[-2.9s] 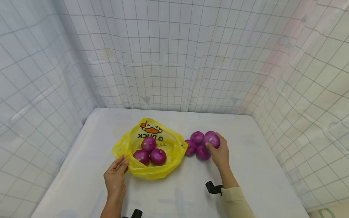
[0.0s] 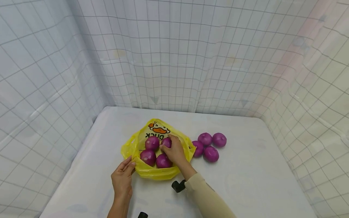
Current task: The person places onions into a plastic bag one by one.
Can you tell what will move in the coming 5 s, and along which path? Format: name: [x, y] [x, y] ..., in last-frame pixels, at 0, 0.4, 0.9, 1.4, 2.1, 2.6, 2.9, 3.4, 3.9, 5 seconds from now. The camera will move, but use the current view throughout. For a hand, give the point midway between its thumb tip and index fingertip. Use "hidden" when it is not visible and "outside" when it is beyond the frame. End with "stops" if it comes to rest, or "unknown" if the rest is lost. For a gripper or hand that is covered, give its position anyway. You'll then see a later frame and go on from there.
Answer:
purple onion: [211, 154] [211, 154] [211, 154] [211, 154] [211, 154] [211, 153] [211, 153] [212, 154] [210, 149] [178, 138]
right hand: [159, 140] [163, 137] [178, 136] [195, 140] [207, 149] [206, 150] [205, 150] [206, 151] [204, 146] [171, 136]

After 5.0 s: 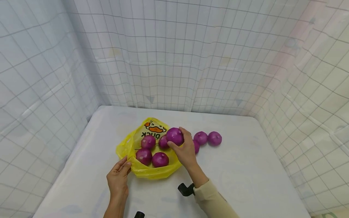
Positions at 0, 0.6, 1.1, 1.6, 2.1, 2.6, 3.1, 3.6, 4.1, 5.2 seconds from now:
purple onion: [175, 137] [158, 142] [156, 145] [156, 149] [153, 151] stops
purple onion: [214, 139] [214, 139] [214, 139] [214, 139] [214, 139] [214, 139] [214, 139] [215, 138] [215, 138] [208, 134]
right hand: [168, 135] [151, 139] [150, 143] [150, 144] [160, 140] [184, 134] [208, 133] [212, 136] [210, 136] [203, 133]

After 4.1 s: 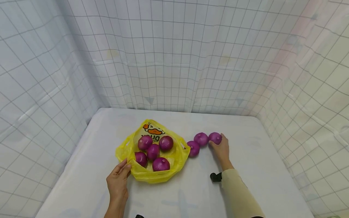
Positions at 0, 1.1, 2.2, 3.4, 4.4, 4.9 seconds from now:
purple onion: [215, 139] [208, 136] [159, 144] [153, 142] stops
right hand: [210, 138] [203, 135] [154, 141] [148, 139] [160, 135] [180, 134]

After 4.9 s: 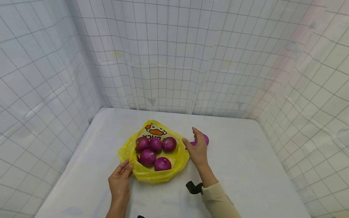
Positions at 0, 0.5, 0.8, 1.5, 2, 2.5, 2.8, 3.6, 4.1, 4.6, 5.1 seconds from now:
purple onion: [193, 146] [193, 146] [194, 148] [194, 148] [192, 148] [195, 150] [196, 149] [198, 137] [186, 136] [173, 137] [160, 145]
right hand: [182, 134] [190, 142] [188, 144] [189, 147] [185, 147] [189, 148] [191, 147] [192, 136] [180, 135] [166, 136] [154, 143]

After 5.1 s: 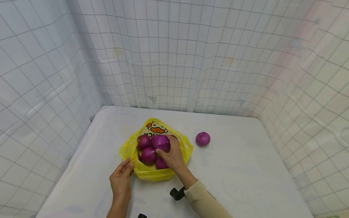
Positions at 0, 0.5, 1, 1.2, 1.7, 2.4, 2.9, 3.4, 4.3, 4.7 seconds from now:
right hand: [156, 141] [156, 146] [157, 143] [161, 140] [181, 132] [198, 135] [200, 138] [198, 137] [198, 137] [193, 135]

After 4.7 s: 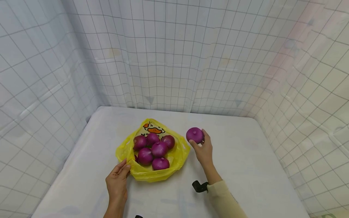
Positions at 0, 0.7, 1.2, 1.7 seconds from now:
purple onion: [195, 136] [176, 139] [156, 141] [151, 140]
right hand: [190, 135] [173, 139] [153, 138] [146, 138]

